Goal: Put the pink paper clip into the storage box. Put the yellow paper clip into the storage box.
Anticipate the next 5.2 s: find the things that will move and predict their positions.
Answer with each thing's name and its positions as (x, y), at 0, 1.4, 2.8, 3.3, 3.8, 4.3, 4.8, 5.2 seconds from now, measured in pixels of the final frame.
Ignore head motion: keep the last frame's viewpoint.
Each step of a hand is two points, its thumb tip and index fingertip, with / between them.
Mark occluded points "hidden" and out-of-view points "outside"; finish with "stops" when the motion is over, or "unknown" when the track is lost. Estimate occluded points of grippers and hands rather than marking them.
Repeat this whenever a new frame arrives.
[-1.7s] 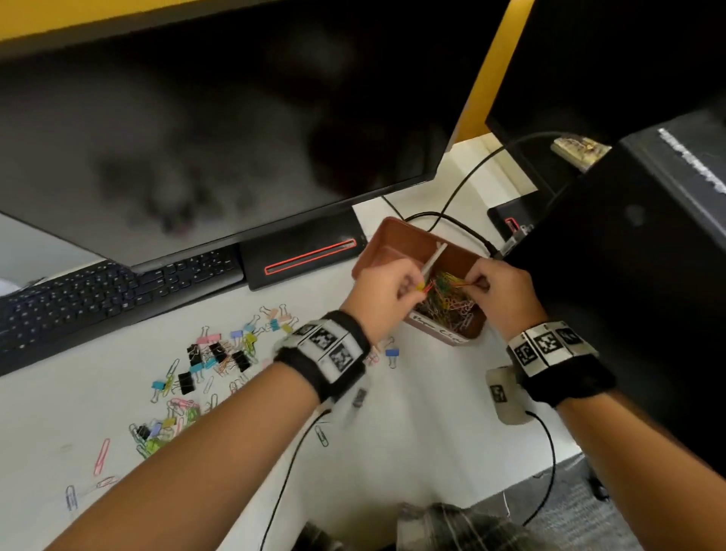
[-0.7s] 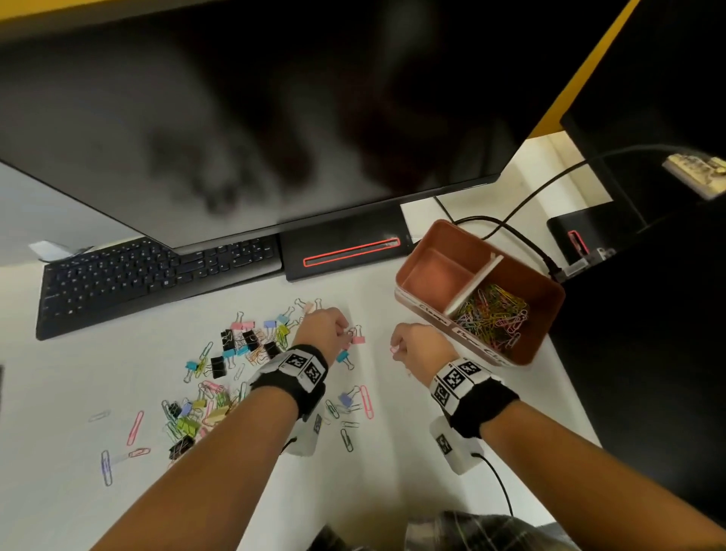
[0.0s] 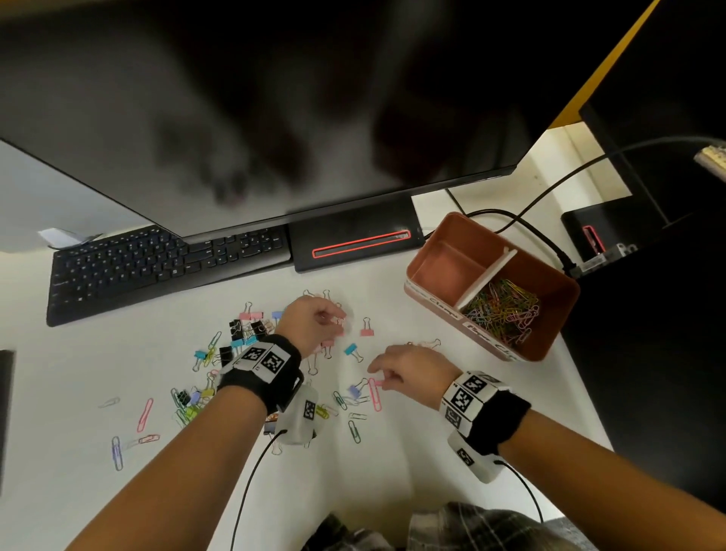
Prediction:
pink paper clip: (374, 394) (353, 399) (364, 389) (367, 395) (526, 286) hidden hidden hidden
left hand: (340, 328)/(344, 322) (322, 399)/(319, 401) (337, 464)/(348, 442) (335, 436)/(338, 436) (527, 304)/(514, 299) (305, 358)/(305, 360) (295, 379)/(297, 380) (311, 381)/(302, 374)
right hand: (383, 381)/(370, 369) (355, 399)/(355, 387) (367, 387)/(373, 382) (377, 392)/(376, 388) (530, 302)/(524, 290) (375, 308)/(366, 299) (353, 313)/(348, 312) (355, 415)/(346, 411)

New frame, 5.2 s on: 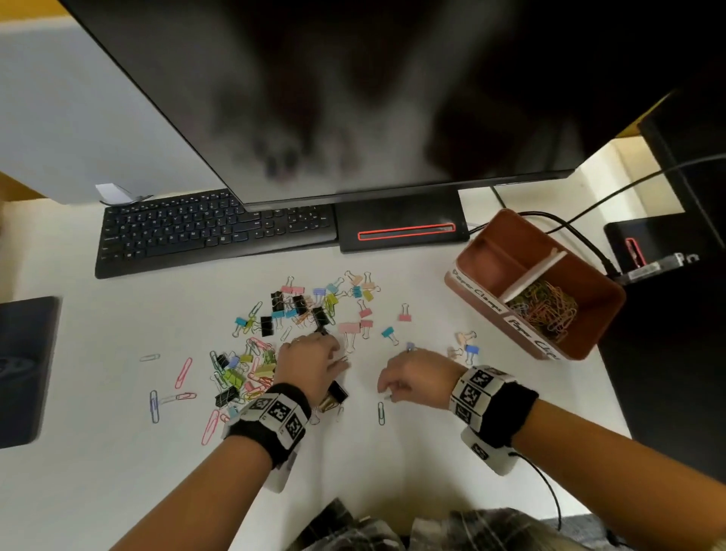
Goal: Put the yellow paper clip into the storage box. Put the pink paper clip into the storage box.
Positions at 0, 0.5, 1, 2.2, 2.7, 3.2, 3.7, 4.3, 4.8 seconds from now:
yellow paper clip: hidden hidden hidden hidden (286, 354) (564, 274) hidden hidden hidden
blue paper clip: (154, 406) (154, 406) (154, 406) (154, 406) (154, 406) (154, 406) (154, 406) (154, 406) (166, 393)
left hand: (348, 357)/(339, 350) (332, 347)/(339, 348) (270, 404)/(271, 408) (279, 385)/(284, 377) (281, 364)/(287, 355) (552, 281)/(555, 273) (417, 307)/(422, 296) (168, 410)/(141, 385) (160, 401)/(156, 403)
right hand: (392, 394)/(381, 389) (385, 413)/(386, 410) (355, 418)/(352, 419) (324, 372)/(315, 374) (335, 353)/(328, 354) (584, 294)/(574, 282) (492, 311)/(481, 300) (303, 368)/(303, 341) (305, 354)/(303, 351)

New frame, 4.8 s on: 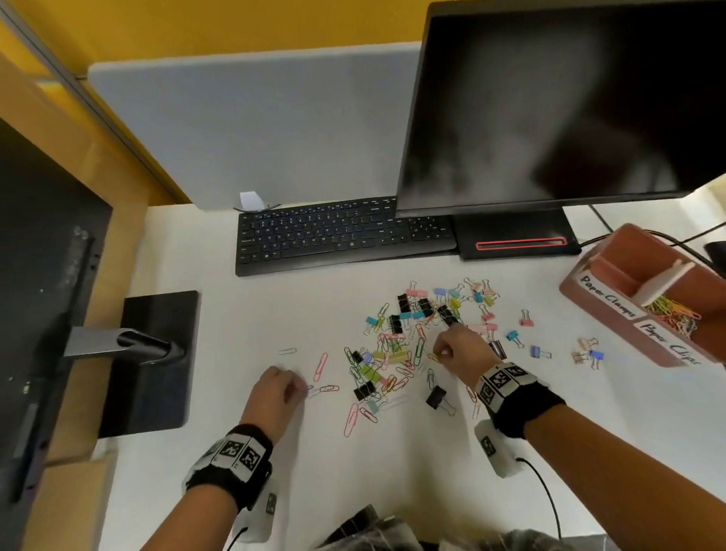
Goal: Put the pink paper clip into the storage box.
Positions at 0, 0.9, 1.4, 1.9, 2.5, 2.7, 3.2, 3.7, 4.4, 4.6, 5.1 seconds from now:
pink paper clip: (320, 367) (327, 366) (455, 322) hidden hidden hidden hidden hidden hidden hidden hidden
blue paper clip: (306, 384) (323, 365) (449, 323) hidden hidden hidden hidden hidden hidden hidden hidden
large pink paper clip: (351, 419) (351, 419) (351, 419) (351, 419) (351, 419) (351, 419) (351, 419) (351, 419) (363, 410) (375, 428) (369, 405)
left hand: (304, 391)/(305, 393) (321, 363)/(321, 363) (459, 327)/(464, 334) outside/(721, 291) (354, 355)/(346, 330) (291, 377)/(279, 351) (289, 351)/(292, 347) (346, 415)/(341, 414) (355, 414)/(355, 416) (371, 433)/(380, 421) (369, 409)/(365, 393)
right hand: (440, 353)/(435, 350) (426, 344)/(419, 343) (478, 338)/(467, 338) outside/(715, 282) (514, 346)/(492, 336) (455, 359)/(434, 345) (437, 356)/(431, 358) (423, 371)/(422, 373) (438, 384)/(437, 389) (438, 379)/(432, 383) (410, 383)/(393, 363)

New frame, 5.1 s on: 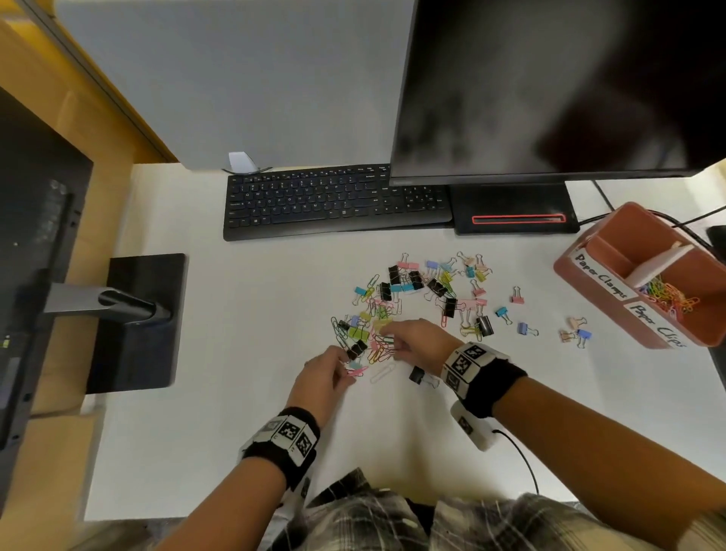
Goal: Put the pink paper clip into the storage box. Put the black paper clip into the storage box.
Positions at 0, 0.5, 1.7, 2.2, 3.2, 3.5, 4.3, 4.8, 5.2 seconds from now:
left hand: (353, 377)/(350, 361) (342, 372)/(340, 370) (702, 283)/(694, 261) (369, 291)/(367, 280) (337, 317)/(330, 298) (315, 310)/(311, 299) (295, 324)/(298, 321) (320, 364)/(317, 364) (324, 356)/(326, 346)
right hand: (395, 353)/(379, 334) (390, 346)/(387, 341) (702, 282)/(693, 269) (494, 281)/(474, 263) (395, 286)/(394, 274) (368, 300)/(366, 276) (399, 276)/(392, 269) (388, 355)/(371, 338) (387, 331)/(370, 314)

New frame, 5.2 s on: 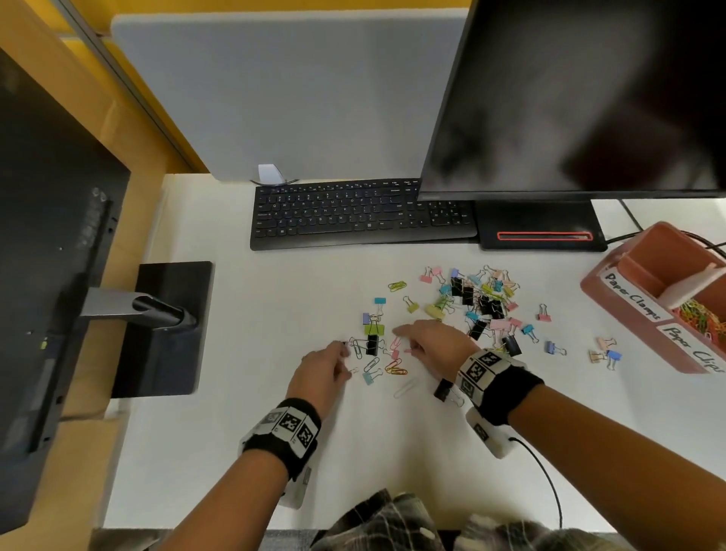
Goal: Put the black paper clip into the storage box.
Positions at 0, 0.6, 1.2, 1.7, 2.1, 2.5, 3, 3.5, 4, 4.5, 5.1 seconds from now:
left hand: (346, 369)/(349, 358) (359, 352)/(355, 342) (339, 339)/(350, 334) (341, 344)/(350, 348) (370, 366)/(371, 355) (369, 360)/(373, 361) (373, 362)/(375, 364) (650, 307)/(646, 302) outside (370, 337)/(375, 325) (369, 359)/(370, 361)
right hand: (411, 345)/(394, 327) (403, 342)/(398, 341) (401, 295)/(392, 281) (401, 296)/(400, 299) (403, 367)/(394, 364) (400, 360)/(396, 360) (406, 361)/(397, 359) (692, 308)/(679, 299) outside (494, 382)/(482, 364) (405, 387)/(406, 385)

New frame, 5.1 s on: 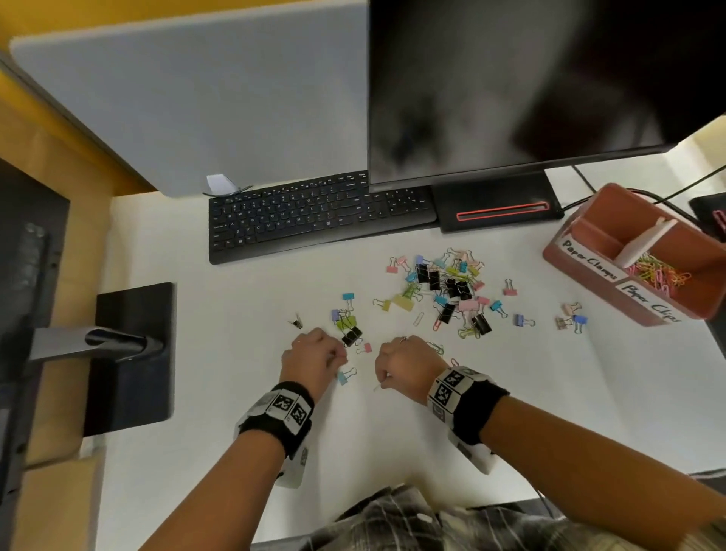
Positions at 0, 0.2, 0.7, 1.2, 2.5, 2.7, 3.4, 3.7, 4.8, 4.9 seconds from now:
left hand: (343, 357)/(345, 360) (334, 350)/(341, 355) (432, 352)/(437, 342) (433, 344)/(430, 347) (442, 321)/(434, 309) (437, 317)/(436, 316) (431, 306)/(432, 307) (619, 276)/(620, 271) (429, 292)/(432, 282) (428, 292)/(431, 286)
right hand: (382, 380)/(383, 378) (407, 356)/(401, 352) (463, 385)/(451, 362) (471, 361)/(468, 363) (459, 351)/(446, 346) (456, 349)/(442, 347) (495, 349)/(482, 349) (655, 289)/(644, 284) (465, 299)/(452, 278) (464, 311)/(453, 291)

